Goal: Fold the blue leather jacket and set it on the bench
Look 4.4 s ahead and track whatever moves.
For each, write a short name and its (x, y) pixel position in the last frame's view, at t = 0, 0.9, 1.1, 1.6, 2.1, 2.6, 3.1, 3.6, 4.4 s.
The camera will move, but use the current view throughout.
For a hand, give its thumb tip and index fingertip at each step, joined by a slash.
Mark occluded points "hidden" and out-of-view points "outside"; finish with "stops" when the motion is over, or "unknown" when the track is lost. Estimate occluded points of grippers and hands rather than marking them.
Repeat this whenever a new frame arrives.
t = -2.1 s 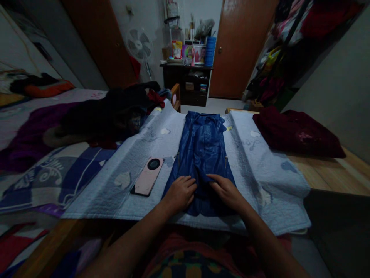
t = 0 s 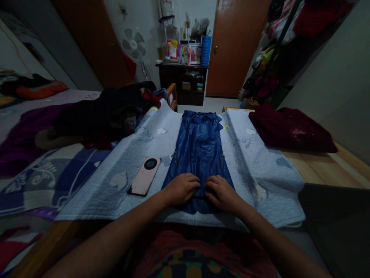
blue leather jacket: (199, 156) (199, 158) (199, 158) (199, 155) (200, 154) (200, 155) (199, 155) (200, 155) (202, 165)
left hand: (196, 190)/(202, 189) (194, 217)/(201, 190) (193, 219)/(201, 189) (190, 207)/(202, 187) (193, 194)/(196, 193) (194, 194)/(195, 195) (194, 193)/(195, 194) (194, 170)/(194, 169) (207, 159)/(213, 151)
right hand: (207, 193)/(205, 189) (213, 208)/(202, 188) (212, 201)/(201, 188) (212, 194)/(205, 183) (208, 196)/(202, 189) (205, 196)/(202, 191) (199, 192)/(198, 190) (202, 189)/(199, 187) (206, 196)/(204, 196)

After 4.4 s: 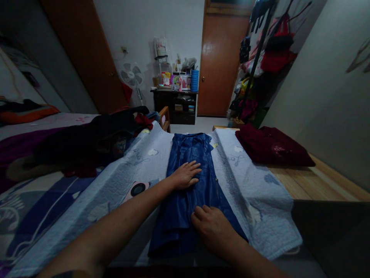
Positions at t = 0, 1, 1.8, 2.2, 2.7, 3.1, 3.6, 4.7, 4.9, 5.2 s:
blue leather jacket: (193, 188) (190, 182) (195, 166) (192, 165) (192, 164) (191, 164) (191, 165) (192, 161) (192, 159) (191, 150)
left hand: (198, 181)/(203, 171) (177, 186)/(192, 172) (178, 165)/(179, 162) (176, 166)/(179, 165) (175, 166)/(179, 166) (174, 169)/(177, 167) (176, 173)/(178, 169) (175, 169)/(179, 165) (176, 166)/(179, 161) (175, 153)/(178, 149)
right hand: (197, 225)/(195, 224) (210, 191)/(208, 196) (197, 160)/(194, 154) (190, 156)/(189, 150) (211, 158)/(213, 154) (209, 167)/(207, 162) (209, 168)/(207, 165) (210, 166)/(208, 162) (210, 162)/(208, 158) (209, 149)/(208, 146)

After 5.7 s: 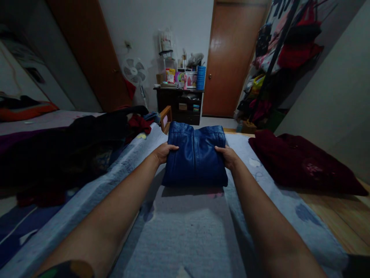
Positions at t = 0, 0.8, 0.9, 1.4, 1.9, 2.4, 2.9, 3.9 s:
left hand: (179, 150)/(183, 145) (182, 150)/(180, 148) (181, 150)/(178, 147) (197, 152)/(193, 144) (197, 161)/(191, 153) (197, 162)/(192, 155) (197, 161)/(192, 155) (195, 157)/(189, 148)

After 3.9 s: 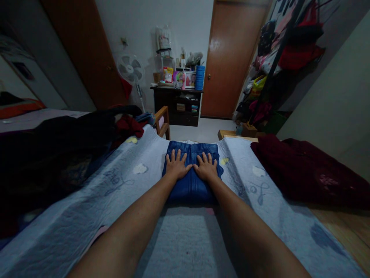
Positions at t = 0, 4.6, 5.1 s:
blue leather jacket: (192, 174) (197, 149) (195, 191)
left hand: (192, 164)/(186, 154) (173, 148)/(175, 127) unknown
right hand: (194, 164)/(198, 156) (218, 151)/(215, 142) unknown

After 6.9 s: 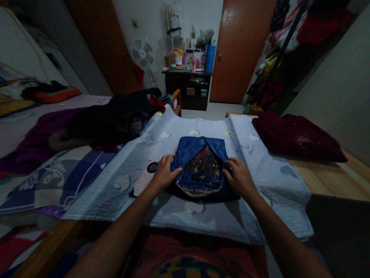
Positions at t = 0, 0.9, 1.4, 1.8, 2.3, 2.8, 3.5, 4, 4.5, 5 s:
left hand: (181, 168)/(177, 156) (194, 175)/(194, 161) (195, 173)/(194, 162) (197, 151)/(196, 142) (199, 157)/(200, 146) unknown
right hand: (223, 170)/(222, 164) (207, 174)/(206, 164) (207, 174)/(206, 164) (213, 147)/(210, 144) (201, 154)/(202, 145) (201, 154)/(202, 146) (214, 140)/(209, 138) (212, 147)/(210, 143) (216, 152)/(215, 153) (210, 157)/(209, 156)

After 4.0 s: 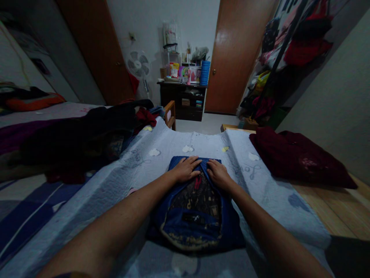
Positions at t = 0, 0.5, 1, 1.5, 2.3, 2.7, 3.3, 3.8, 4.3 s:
left hand: (200, 173)/(202, 161) (196, 179)/(200, 171) (195, 176)/(198, 173) (189, 170)/(189, 174) (184, 169)/(183, 172) (184, 171)/(183, 168) (179, 196)/(181, 184) (175, 181)/(175, 174) (166, 181)/(168, 175)
right hand: (208, 170)/(206, 164) (214, 179)/(212, 180) (206, 184)/(204, 183) (209, 183)/(206, 182) (210, 181)/(207, 179) (192, 172)/(188, 166) (197, 171)/(192, 162) (193, 166)/(190, 164) (190, 167)/(192, 160)

